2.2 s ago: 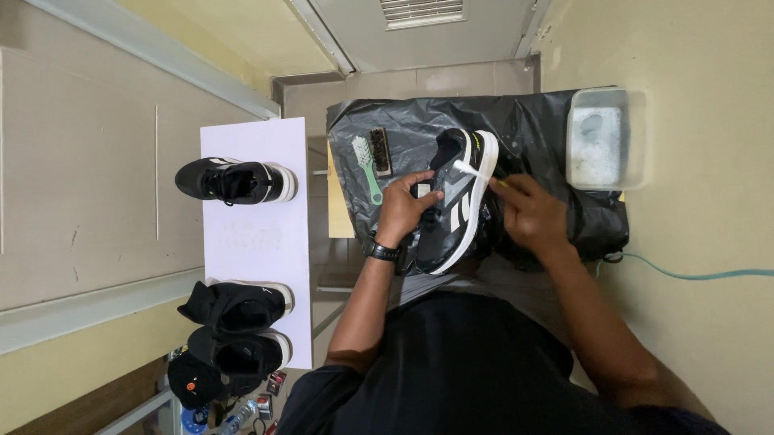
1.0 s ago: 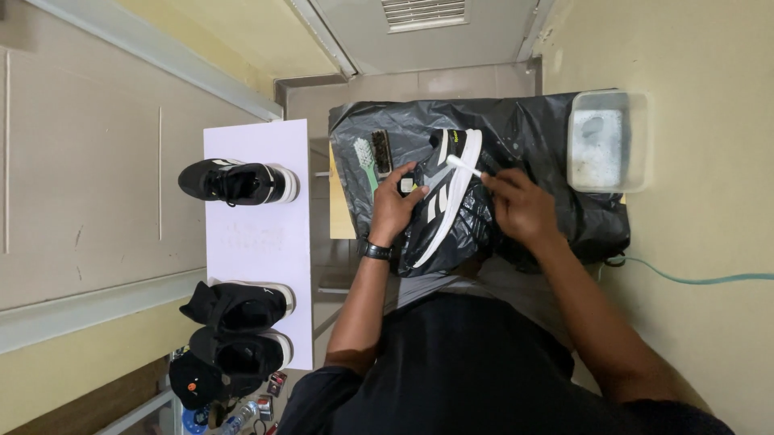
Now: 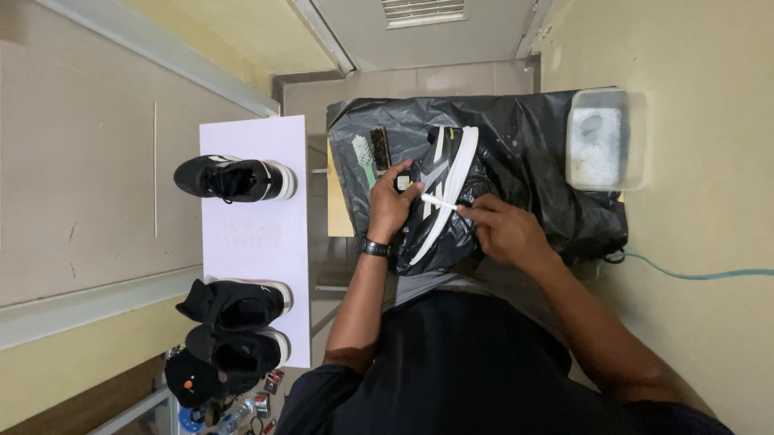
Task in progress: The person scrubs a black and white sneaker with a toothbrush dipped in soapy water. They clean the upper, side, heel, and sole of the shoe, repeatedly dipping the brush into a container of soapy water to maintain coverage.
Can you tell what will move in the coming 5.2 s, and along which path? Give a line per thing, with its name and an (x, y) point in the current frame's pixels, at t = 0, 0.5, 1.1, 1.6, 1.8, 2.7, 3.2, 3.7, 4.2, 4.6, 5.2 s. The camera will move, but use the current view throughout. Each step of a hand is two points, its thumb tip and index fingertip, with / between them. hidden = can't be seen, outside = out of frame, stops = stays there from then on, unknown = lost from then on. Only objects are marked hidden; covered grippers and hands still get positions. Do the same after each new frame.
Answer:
white and yellow toothbrush: (452, 207) (473, 167) (450, 234) (460, 210) (482, 179) (461, 239) (479, 184) (467, 207) (443, 254) (448, 236) (447, 257)
left hand: (422, 181)/(410, 158) (422, 184)/(410, 159) (426, 183)/(412, 159) (427, 188)/(418, 165) (430, 189)/(420, 166) (426, 187)/(418, 167) (425, 186)/(418, 165) (428, 187)/(420, 166) stops
right hand: (480, 217)/(458, 205) (492, 191)/(478, 174) (473, 246)/(463, 242) (485, 229)/(467, 224) (498, 211)/(481, 201) (488, 248)/(470, 246) (505, 203)/(486, 192) (493, 224)/(474, 217) (464, 270)/(452, 263) (471, 247)/(461, 244) (470, 274)/(458, 267)

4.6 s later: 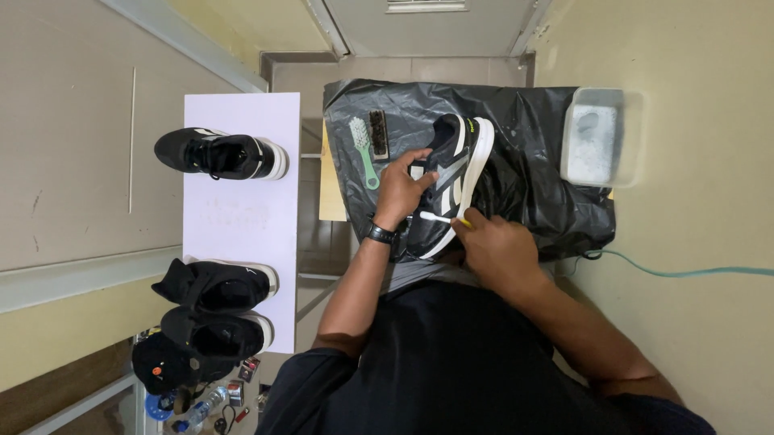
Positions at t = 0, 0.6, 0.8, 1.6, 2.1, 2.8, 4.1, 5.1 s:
white and yellow toothbrush: (450, 221) (447, 242) (442, 257) (491, 168) (463, 227) (480, 148) (459, 152) (466, 132)
left hand: (436, 178)/(430, 152) (435, 173)/(429, 149) (431, 174)/(424, 152) (431, 175)/(425, 153) (426, 168)/(419, 148) (420, 168)/(413, 146) stops
right hand: (472, 233)/(462, 230) (470, 260)/(457, 254) (470, 273)/(453, 268) (519, 186)/(497, 175) (492, 241)/(475, 235) (503, 169)/(491, 157) (470, 173)/(462, 158) (487, 151)/(470, 140)

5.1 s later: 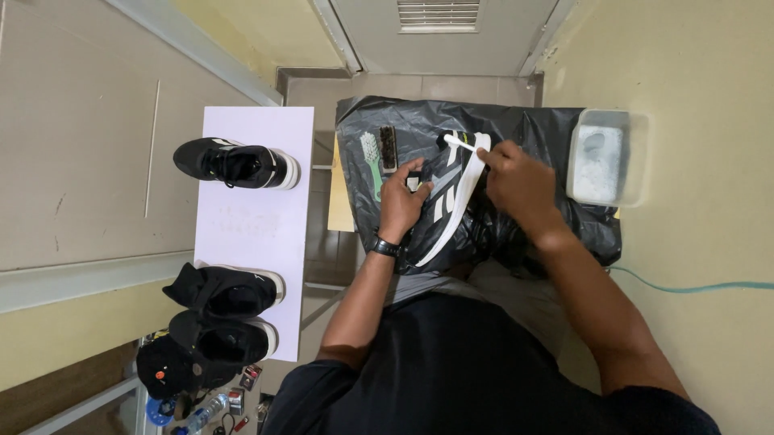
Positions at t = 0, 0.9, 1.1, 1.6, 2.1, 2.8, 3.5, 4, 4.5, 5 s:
black and white sneaker: (447, 198) (486, 165) (470, 173) (472, 168) (473, 168) (499, 167) (484, 187) (483, 178) (483, 180) (482, 173)
white and yellow toothbrush: (474, 149) (593, 160) (624, 164) (610, 159) (632, 163) (617, 192) (507, 182) (485, 211) (502, 182) (490, 210)
left hand: (431, 184)/(421, 158) (467, 182)/(493, 177) (486, 188)/(486, 192) (507, 199)/(505, 196) (507, 202)/(508, 206) (487, 192)/(486, 160) (471, 205)/(469, 176) (469, 198)/(470, 163) (467, 203)/(463, 166) (463, 198)/(466, 153)
right hand: (495, 168)/(478, 156) (597, 192)/(603, 165) (637, 202)/(630, 171) (625, 185)/(612, 173) (638, 205)/(635, 178) (615, 223)/(622, 199) (538, 198)/(528, 202) (521, 222)/(503, 221) (535, 195)/(524, 204) (527, 227)/(508, 221)

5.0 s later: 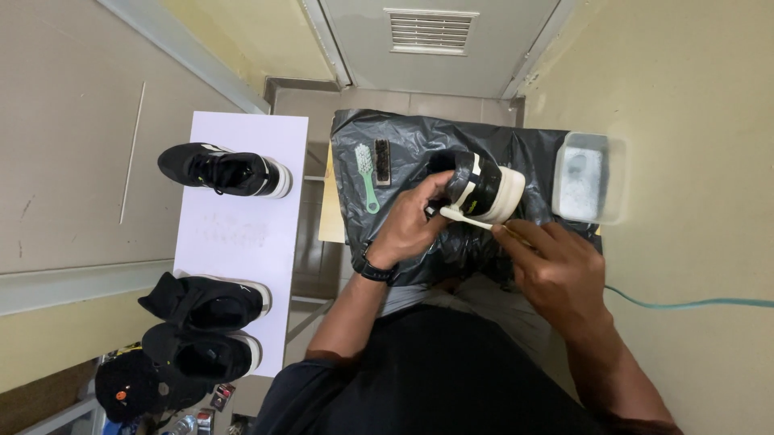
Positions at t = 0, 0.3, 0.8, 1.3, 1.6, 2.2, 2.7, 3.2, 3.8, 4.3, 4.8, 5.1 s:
black and white sneaker: (476, 190) (474, 186) (466, 180) (469, 191) (447, 214) (431, 221) (428, 221) (428, 222) (425, 224) (418, 223) (410, 223) (408, 222)
white and yellow toothbrush: (484, 225) (488, 207) (478, 207) (479, 203) (478, 203) (467, 217) (461, 222) (458, 224) (454, 221) (436, 234) (434, 217) (435, 219)
left hand: (458, 212)/(462, 171) (442, 208)/(456, 163) (434, 202)/(445, 156) (428, 213)/(443, 168) (438, 222)/(432, 190) (419, 222)/(415, 205) (410, 219)/(409, 206) (408, 215)/(407, 205) (410, 226)/(408, 216) (392, 218)/(390, 213) (376, 217)/(376, 214) (373, 218)/(375, 215)
right hand: (519, 241)/(501, 235) (530, 224)/(508, 218) (509, 216)/(493, 219) (512, 217)/(495, 218) (505, 219)/(488, 216) (483, 250)/(472, 230) (482, 252)/(465, 236) (476, 255)/(464, 235) (477, 253)/(462, 235) (463, 263)/(445, 243) (447, 243)/(437, 225) (449, 250)/(439, 230)

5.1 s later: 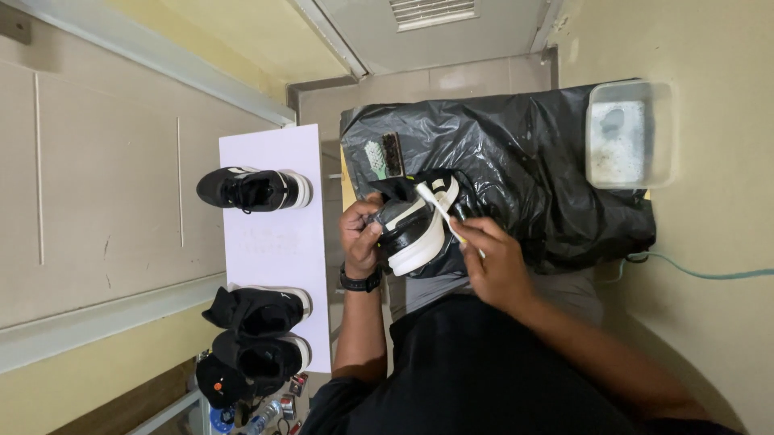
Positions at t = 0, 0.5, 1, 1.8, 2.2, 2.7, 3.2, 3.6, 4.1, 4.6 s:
black and white sneaker: (414, 222) (417, 215) (426, 195) (440, 181) (440, 184) (442, 173) (436, 169) (426, 159) (399, 164) (434, 173)
white and yellow toothbrush: (444, 214) (442, 229) (476, 198) (446, 223) (470, 180) (448, 224) (461, 187) (447, 209) (503, 186) (636, 143)
left hand: (375, 224)/(380, 219) (378, 210)/(379, 203) (397, 173)/(398, 166) (412, 162)/(411, 151) (411, 162)/(412, 152) (409, 155)/(410, 148) (400, 149)/(402, 143) (385, 141)/(389, 136) (339, 151)/(350, 146) (358, 173)/(384, 154)
right hand: (463, 245)/(448, 225) (469, 259)/(452, 243) (498, 227)/(484, 207) (483, 245)/(461, 227) (495, 249)/(476, 227) (481, 246)/(470, 232) (501, 214)/(487, 200) (485, 227)/(458, 212) (533, 214)/(516, 198) (648, 188)/(639, 156)

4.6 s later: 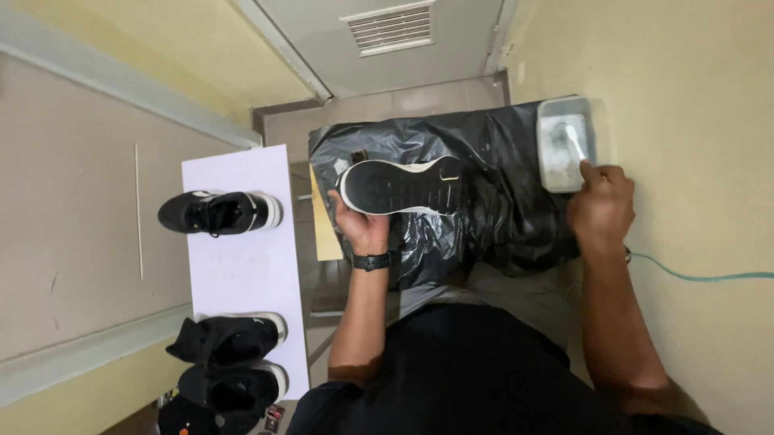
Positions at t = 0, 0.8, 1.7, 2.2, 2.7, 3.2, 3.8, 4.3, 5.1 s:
black and white sneaker: (403, 187) (397, 206) (411, 223) (411, 224) (410, 222) (407, 221) (402, 224) (401, 224) (409, 222)
white and yellow toothbrush: (580, 152) (569, 145) (478, 196) (408, 242) (409, 245) (404, 236) (381, 270) (384, 248) (560, 140)
left hand: (329, 191)/(353, 171) (340, 238)/(328, 220) (401, 265)/(358, 231) (400, 264)/(359, 233) (397, 261)/(359, 231) (396, 262)/(356, 232) (392, 263)/(356, 230) (394, 264)/(353, 231) (396, 260)/(359, 225)
right hand: (595, 192)/(584, 163) (588, 181)/(574, 156) (488, 222)/(485, 205) (429, 268)/(414, 254) (432, 267)/(418, 257) (424, 260)/(411, 250) (410, 284)/(390, 278) (412, 264)/(391, 256) (565, 174)/(561, 152)

